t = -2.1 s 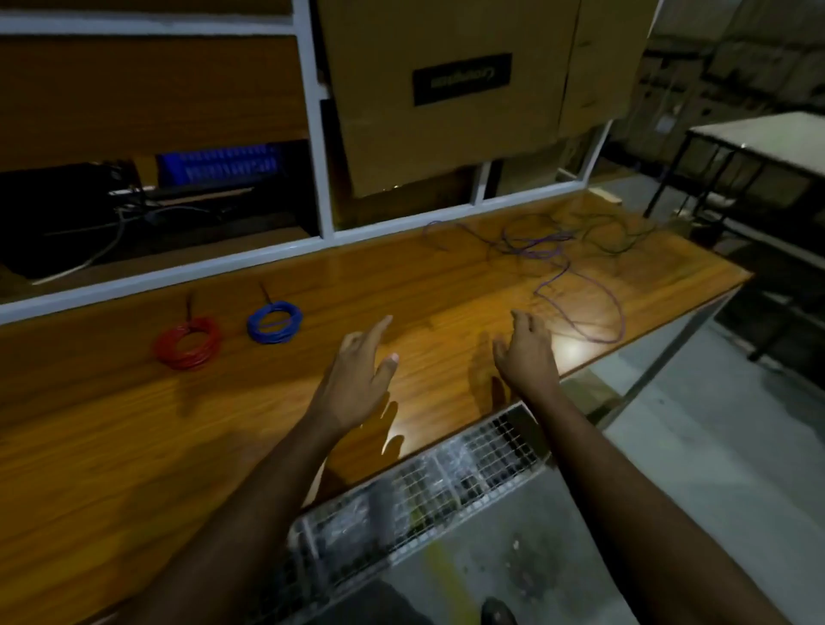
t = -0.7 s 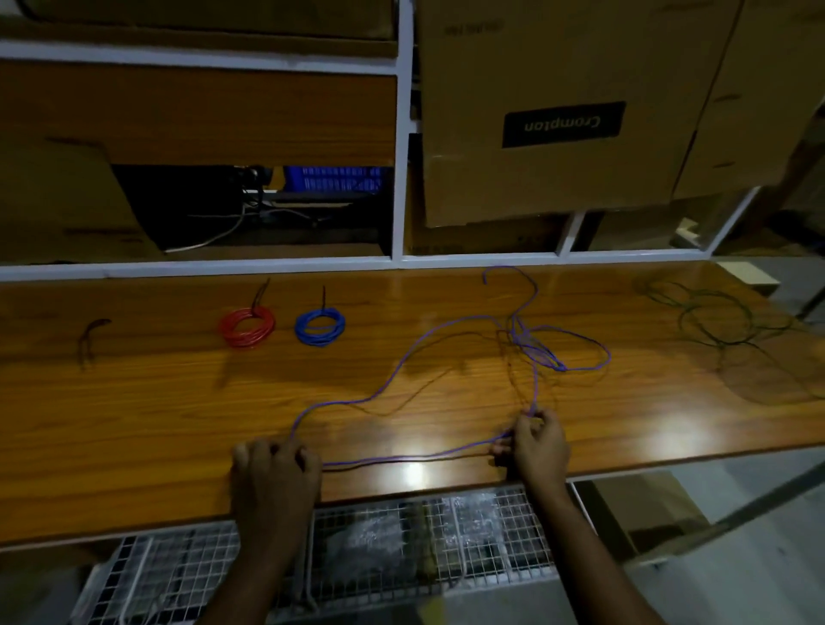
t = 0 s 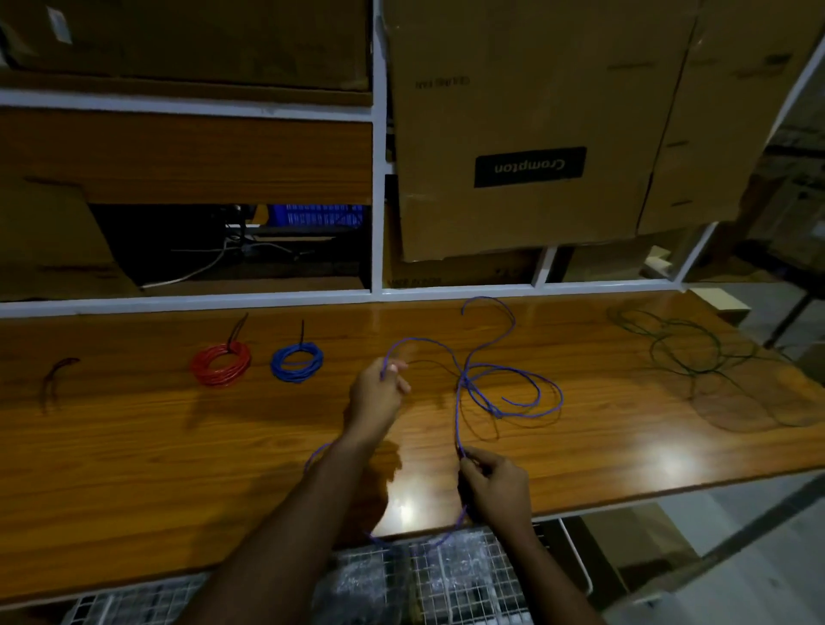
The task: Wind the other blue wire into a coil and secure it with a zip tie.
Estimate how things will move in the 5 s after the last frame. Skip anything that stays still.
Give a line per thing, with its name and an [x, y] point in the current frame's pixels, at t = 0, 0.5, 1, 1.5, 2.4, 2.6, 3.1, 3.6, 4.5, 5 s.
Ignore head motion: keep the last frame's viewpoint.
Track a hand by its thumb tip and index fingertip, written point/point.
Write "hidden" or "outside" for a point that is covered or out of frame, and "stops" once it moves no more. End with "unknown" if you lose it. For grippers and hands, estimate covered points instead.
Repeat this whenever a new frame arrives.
long blue wire: [464, 380] [448, 425] [413, 446] [434, 504] [418, 487] [410, 508] [441, 476] [426, 414] [405, 433] [452, 496]
left hand: [391, 366]/[407, 371] [403, 441]/[420, 470] [372, 374]/[396, 387] [387, 424]/[398, 431] [422, 382]/[436, 384] [392, 402]/[409, 397] [393, 435]/[398, 409] [336, 360]/[355, 372] [315, 379]/[331, 383] [382, 333]/[410, 368]
right hand: [463, 463]/[459, 453] [437, 380]/[433, 372] [426, 493]/[423, 488] [446, 373]/[427, 360] [390, 461]/[388, 468] [455, 384]/[431, 383] [409, 392]/[413, 422] [440, 388]/[437, 409] [458, 365]/[439, 360] [427, 352]/[414, 353]

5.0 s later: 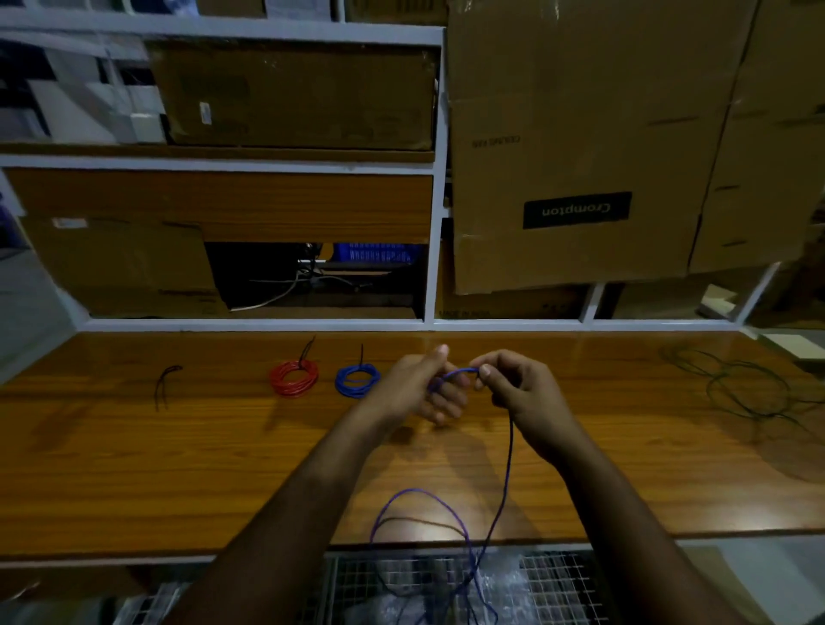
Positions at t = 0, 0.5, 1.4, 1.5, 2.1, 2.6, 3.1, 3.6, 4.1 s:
long blue wire: [503, 490] [490, 357] [458, 305] [452, 300] [457, 310] [444, 288] [432, 298] [463, 315] [443, 287]
left hand: [443, 349]/[466, 381] [389, 270]/[391, 280] [439, 275]/[449, 292] [426, 263]/[435, 282] [425, 264]/[424, 296] [393, 257]/[395, 268] [418, 268]/[434, 287] [431, 263]/[442, 295] [397, 243]/[400, 264]
right hand: [481, 368]/[469, 368] [494, 400]/[481, 398] [483, 273]/[474, 258] [479, 272]/[462, 279] [500, 284]/[489, 304] [481, 391]/[477, 391] [436, 299]/[407, 286] [471, 249]/[475, 298] [511, 387]/[490, 372]

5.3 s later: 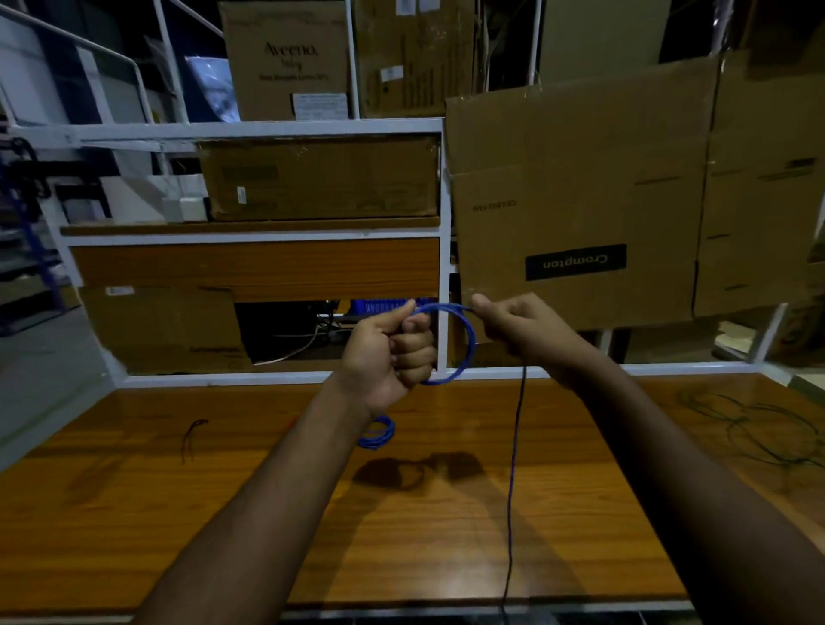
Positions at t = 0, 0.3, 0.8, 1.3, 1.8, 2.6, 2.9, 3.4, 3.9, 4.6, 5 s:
long blue wire: [449, 344] [427, 329] [436, 328] [436, 328] [422, 317] [449, 345] [422, 333] [431, 335] [451, 358] [405, 319] [419, 327]
left hand: [413, 304]/[408, 329] [387, 300]/[386, 318] [405, 312]/[413, 333] [401, 288]/[404, 313] [383, 290]/[387, 310] [413, 304]/[415, 331] [385, 295]/[387, 319] [393, 301]/[401, 323] [417, 298]/[435, 322] [359, 288]/[361, 310] [380, 296]/[390, 319]
right hand: [473, 294]/[497, 341] [489, 423]/[476, 422] [437, 383]/[398, 373] [451, 287]/[474, 323] [491, 411]/[487, 409] [462, 298]/[494, 341] [509, 398]/[489, 394] [439, 410]/[411, 396] [426, 308]/[416, 288] [516, 369]/[509, 365] [452, 436]/[426, 423]

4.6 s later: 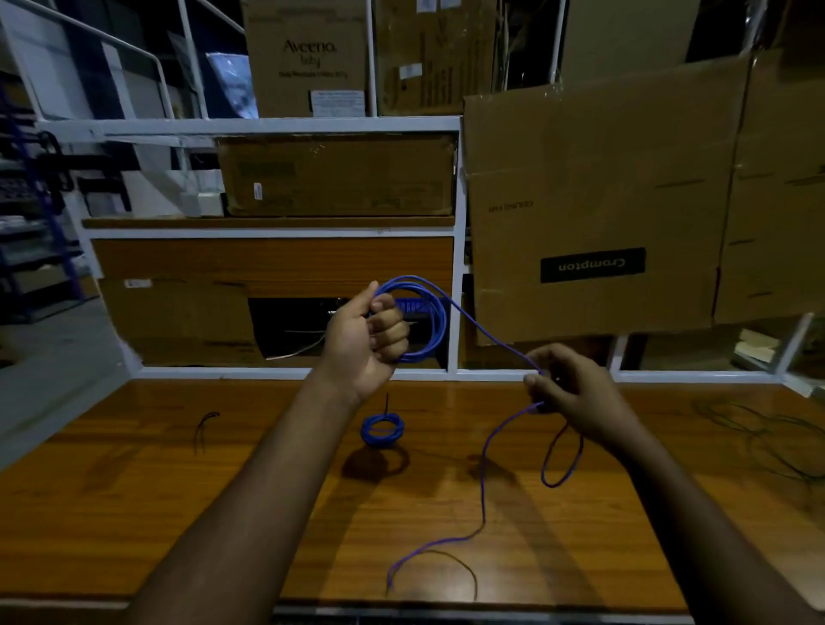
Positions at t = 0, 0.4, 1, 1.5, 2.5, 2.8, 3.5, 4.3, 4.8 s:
long blue wire: [419, 320] [434, 329] [424, 335] [421, 338] [402, 329] [403, 327] [409, 325] [393, 327] [421, 325]
left hand: [374, 288]/[375, 309] [395, 296]/[405, 320] [381, 305]/[391, 328] [384, 307]/[393, 331] [360, 299]/[369, 320] [361, 297]/[370, 319] [367, 296]/[378, 315] [350, 302]/[363, 322] [382, 291]/[389, 316]
right hand: [531, 374]/[523, 370] [464, 440]/[438, 425] [522, 316]/[527, 312] [554, 321]/[548, 323] [531, 387]/[510, 367] [531, 397]/[522, 380] [530, 391]/[528, 380] [610, 354]/[588, 346] [536, 396]/[523, 376]

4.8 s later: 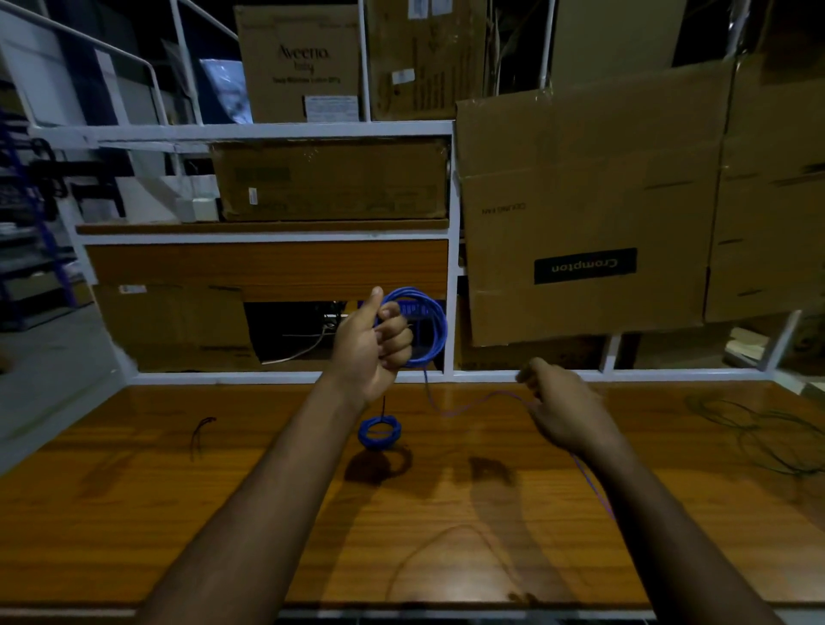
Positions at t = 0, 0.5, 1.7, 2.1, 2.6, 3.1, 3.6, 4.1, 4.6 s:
long blue wire: [416, 326] [433, 334] [438, 323] [393, 306] [366, 310] [350, 377] [374, 449] [428, 517] [479, 568]
left hand: [377, 294]/[384, 318] [404, 287]/[402, 318] [396, 279]/[405, 313] [346, 276]/[356, 299] [342, 293]/[355, 321] [328, 324]/[327, 361] [336, 410]/[331, 440] [400, 475]/[406, 504] [448, 514]/[451, 548]
right hand: [531, 395]/[518, 376] [451, 391]/[442, 390] [527, 340]/[511, 336] [471, 451]/[449, 406] [347, 378]/[312, 359] [360, 296]/[396, 327] [441, 517]/[431, 515] outside/[424, 601] [438, 513]/[476, 508]

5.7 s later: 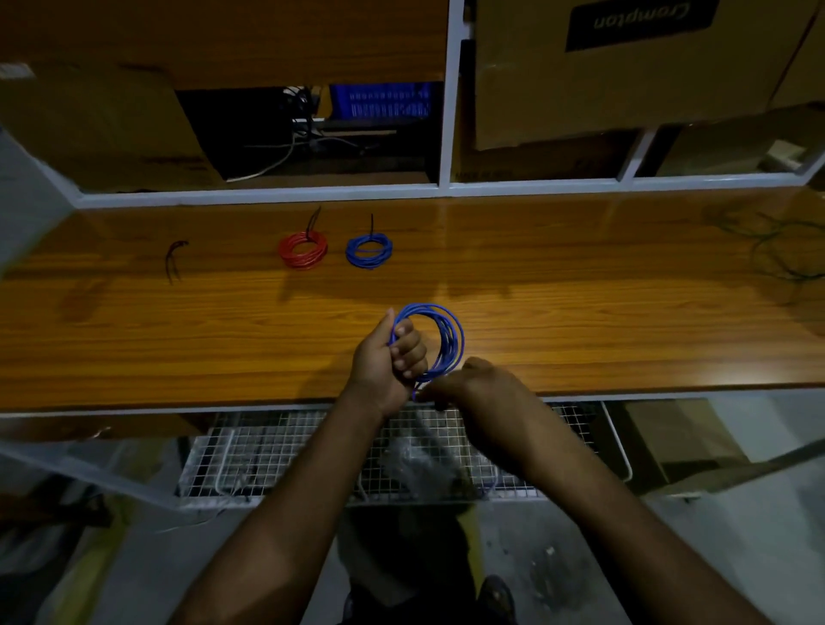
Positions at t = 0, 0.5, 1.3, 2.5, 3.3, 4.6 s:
long blue wire: [429, 343] [465, 376] [430, 342] [452, 323] [475, 342] [430, 383]
left hand: [391, 312]/[402, 335] [436, 332]/[442, 362] [390, 312]/[399, 335] [400, 299]/[423, 321] [427, 306]/[447, 336] [368, 301]/[438, 340]
right hand: [468, 401]/[412, 384] [450, 322]/[460, 322] [484, 378]/[465, 355] [486, 365]/[471, 353] [509, 301]/[467, 324] [428, 377]/[407, 330]

